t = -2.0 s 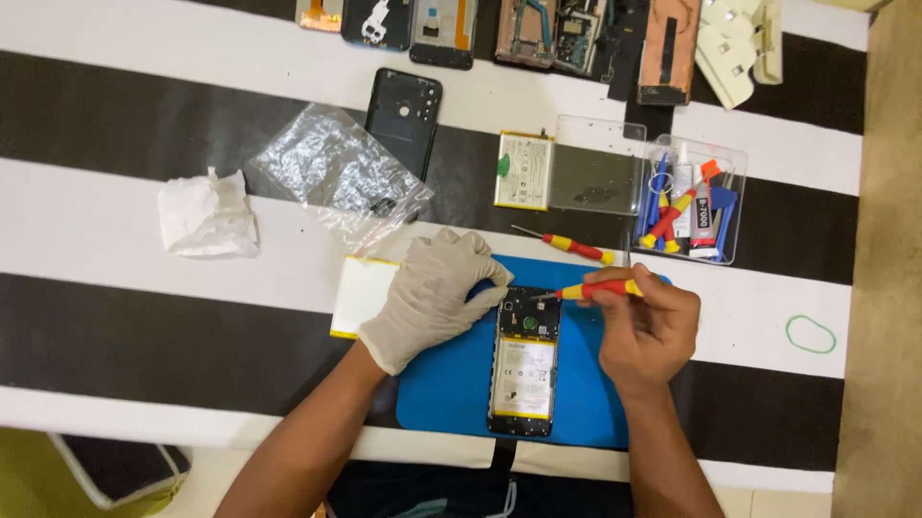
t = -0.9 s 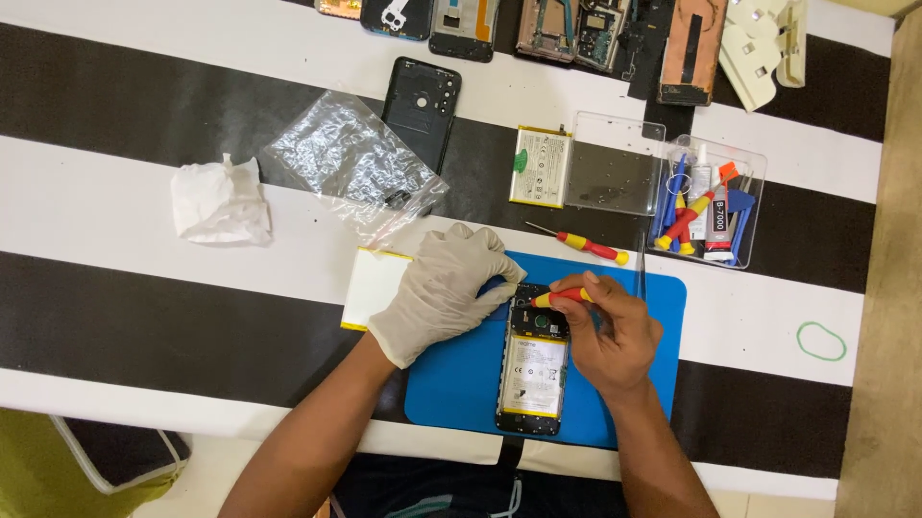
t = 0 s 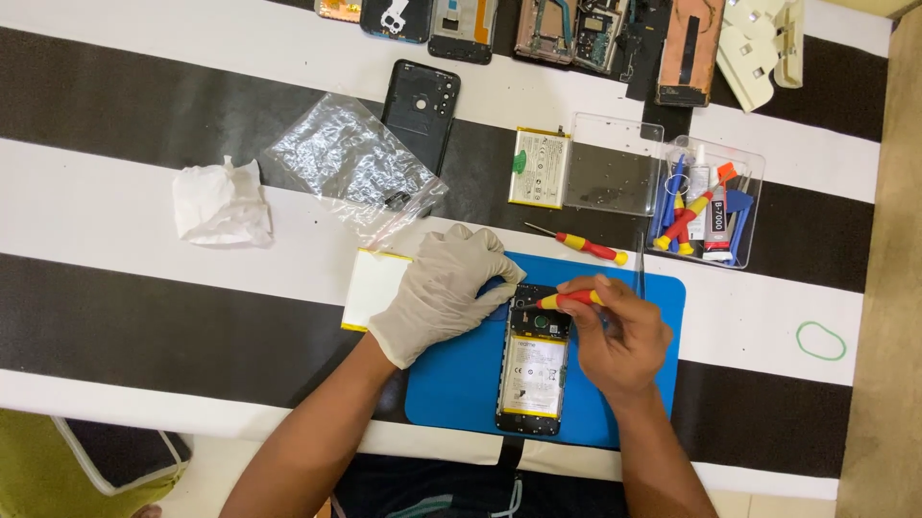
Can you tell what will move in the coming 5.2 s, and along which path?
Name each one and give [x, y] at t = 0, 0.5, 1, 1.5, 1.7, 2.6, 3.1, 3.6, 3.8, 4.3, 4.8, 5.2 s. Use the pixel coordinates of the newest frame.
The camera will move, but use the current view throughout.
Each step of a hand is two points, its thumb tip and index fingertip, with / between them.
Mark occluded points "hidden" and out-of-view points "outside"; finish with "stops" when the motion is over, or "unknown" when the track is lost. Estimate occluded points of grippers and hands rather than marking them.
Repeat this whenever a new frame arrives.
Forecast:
red and yellow screwdriver: [565, 299] [678, 333] [667, 329] [722, 340] [670, 304] [508, 241] [483, 231] stops
metal tweezers: [641, 270] [641, 270] [641, 270] [641, 270] [641, 270] [639, 276] [660, 298] [646, 303] [649, 306] [671, 304] [665, 313] [656, 314]
left hand: [516, 287]/[507, 281] [514, 283]/[513, 283] [514, 285]/[512, 279] [515, 265]/[524, 257] [543, 278]/[558, 261] [528, 253]/[515, 185] [496, 238]/[497, 191] [494, 236]/[498, 205] stops
right hand: [577, 300]/[598, 277] [689, 333]/[730, 324] [687, 327]/[717, 313] [739, 334]/[781, 320] [678, 295]/[712, 264] [636, 274]/[654, 274] [659, 305]/[658, 295] [649, 302]/[644, 298] [649, 307]/[648, 305] [648, 308]/[662, 301] [638, 309]/[656, 313] [635, 310]/[653, 314]

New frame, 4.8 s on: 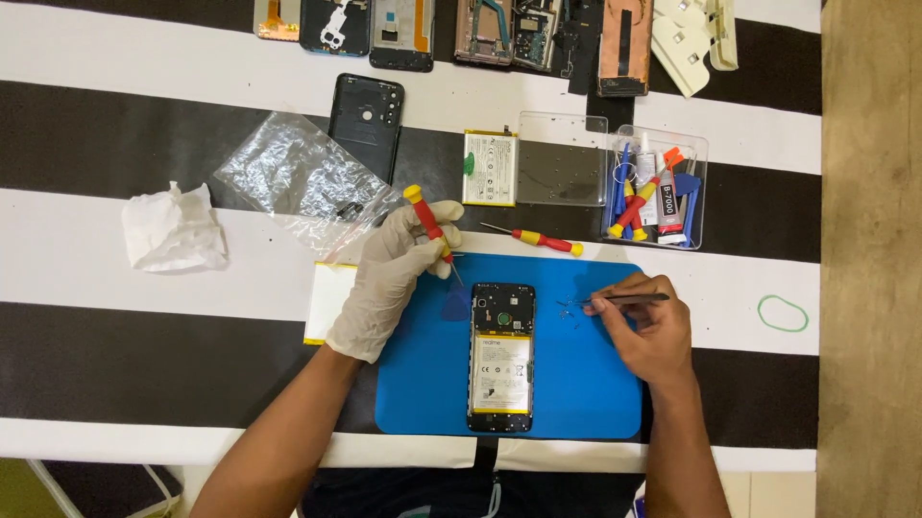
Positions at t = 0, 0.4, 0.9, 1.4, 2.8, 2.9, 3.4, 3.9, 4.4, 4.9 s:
red and yellow screwdriver: [434, 232] [435, 231] [439, 243] [409, 291] [420, 295] stops
metal tweezers: [622, 299] [615, 301] [629, 303] [530, 307] stops
left hand: [443, 238]/[446, 211] [444, 238]/[447, 211] [457, 244]/[458, 217] [434, 292]/[424, 270] [447, 300]/[439, 276] stops
right hand: [596, 298]/[613, 300] [594, 299]/[611, 302] [600, 303]/[623, 303] [510, 312]/[530, 312] stops

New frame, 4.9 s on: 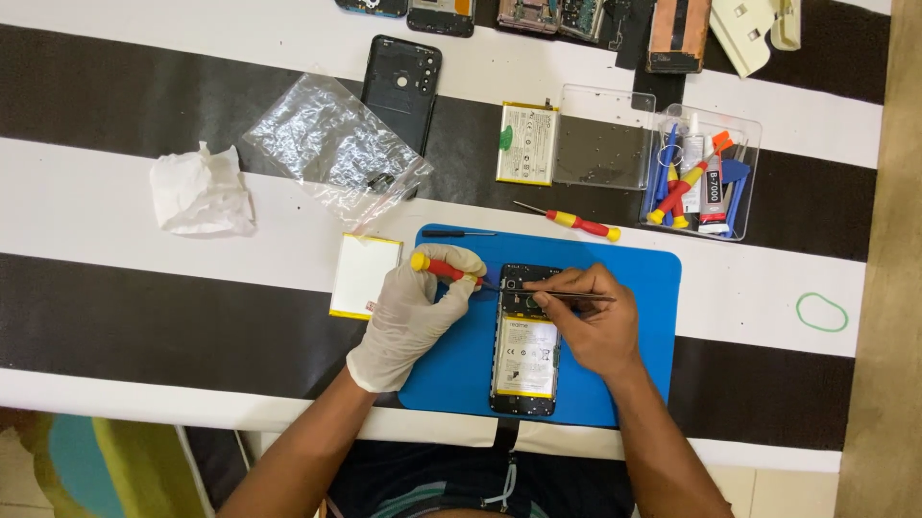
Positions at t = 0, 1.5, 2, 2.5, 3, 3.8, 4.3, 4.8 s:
red and yellow screwdriver: [454, 273] [454, 273] [457, 274] [456, 276] [457, 276] [504, 279] [504, 277] [538, 282]
metal tweezers: [562, 294] [557, 296] [558, 289] [559, 290] [579, 286] [687, 267] [678, 276] [678, 276]
left hand: [480, 282]/[472, 257] [478, 281]/[470, 255] [481, 283]/[474, 262] [481, 281]/[473, 262] [482, 283]/[474, 262] [497, 272]/[538, 258] [511, 288]/[537, 267] [435, 191]/[452, 171]
right hand: [539, 294]/[556, 298] [534, 292]/[550, 298] [534, 291]/[554, 297] [532, 289]/[552, 295] [550, 288]/[569, 292] [670, 284]/[695, 257] [506, 288]/[489, 264] [521, 284]/[533, 256]

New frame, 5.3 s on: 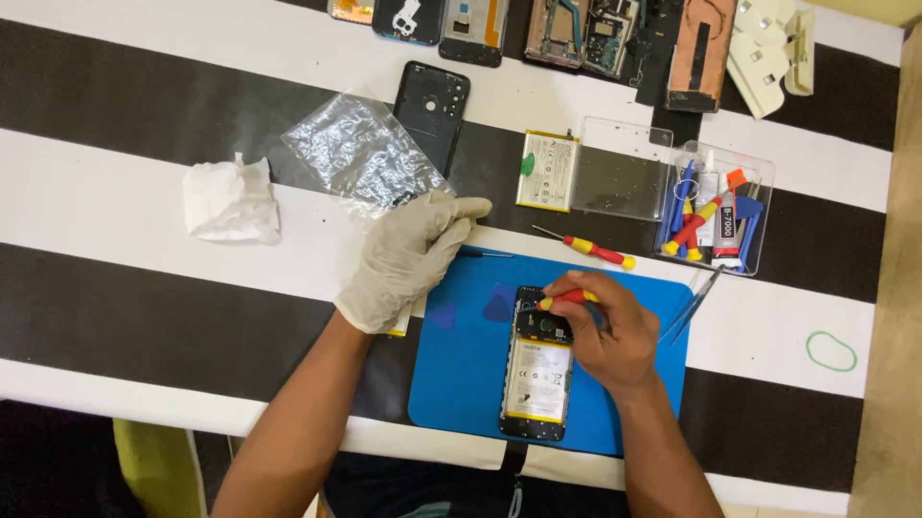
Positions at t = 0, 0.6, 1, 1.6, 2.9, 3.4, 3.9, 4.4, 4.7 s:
red and yellow screwdriver: [563, 299] [528, 311] [535, 307] [537, 309] [540, 310] [532, 311] [530, 314] stops
right hand: [559, 299]/[575, 271] [512, 320]/[517, 296] [526, 314]/[532, 289] [535, 316]/[542, 299] [521, 321]/[538, 305] [532, 315]/[526, 307] [532, 320]/[527, 318] [535, 318]/[534, 313] [531, 320]/[529, 325]

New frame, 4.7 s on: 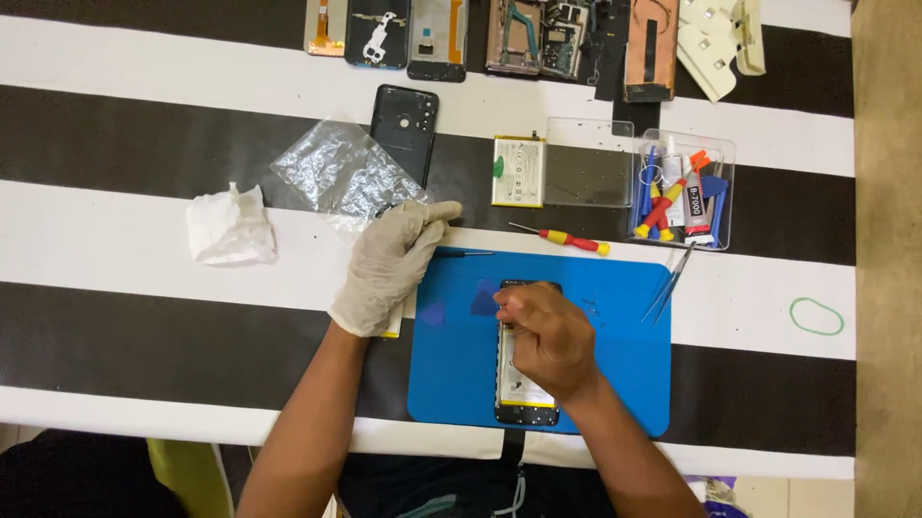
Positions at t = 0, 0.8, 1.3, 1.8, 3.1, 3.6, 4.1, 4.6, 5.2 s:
red and yellow screwdriver: [506, 305] [660, 361] [644, 290] [636, 291] [640, 289] [644, 293] stops
left hand: [446, 221]/[456, 204] [447, 224]/[464, 207] [450, 219]/[460, 199] [450, 222]/[459, 197] [450, 223]/[465, 204] [450, 223]/[461, 201] [438, 223]/[454, 207] [439, 229]/[459, 211] [422, 235]/[441, 222]
right hand: [506, 305]/[501, 309] [656, 361]/[698, 359] [630, 293]/[680, 269] [622, 293]/[668, 270] [631, 291]/[681, 268] [637, 290]/[691, 269] [636, 290]/[691, 270] [638, 294]/[693, 272] [648, 295]/[694, 278]

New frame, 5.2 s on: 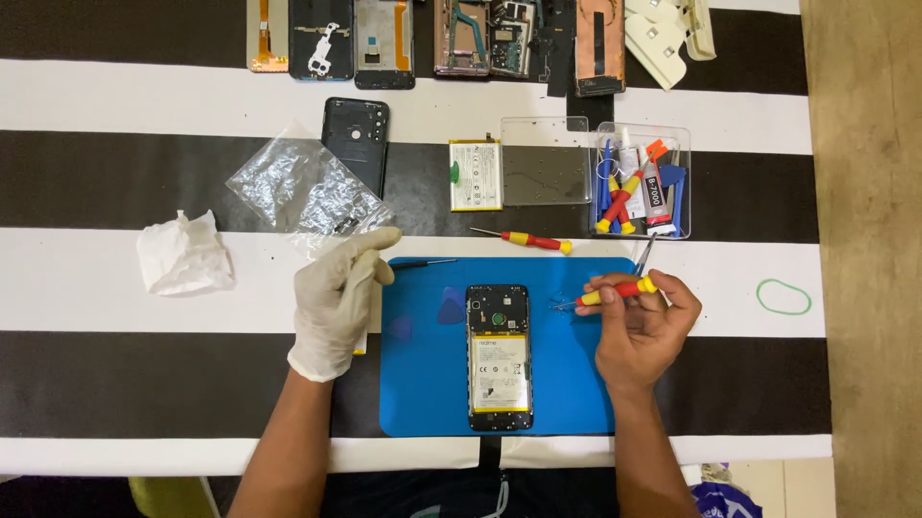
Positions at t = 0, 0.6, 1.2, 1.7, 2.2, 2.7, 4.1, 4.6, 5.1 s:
red and yellow screwdriver: [609, 294] [611, 294] [621, 293] [635, 291] [630, 289] [626, 288] [677, 180] [615, 159] [614, 161]
left hand: [372, 251]/[393, 235] [414, 264]/[428, 247] [418, 257]/[425, 238] [413, 254]/[426, 237] [382, 245]/[397, 227] [377, 242]/[391, 226] [384, 233]/[393, 211] [393, 231]/[404, 212] [394, 229]/[405, 212]
right hand: [609, 292]/[652, 272] [625, 283]/[660, 264] [648, 280]/[674, 268] [664, 279]/[693, 270] [655, 276]/[689, 269] [652, 275]/[679, 269] [728, 149]/[748, 156] [644, 135]/[667, 146] [642, 138]/[665, 147]

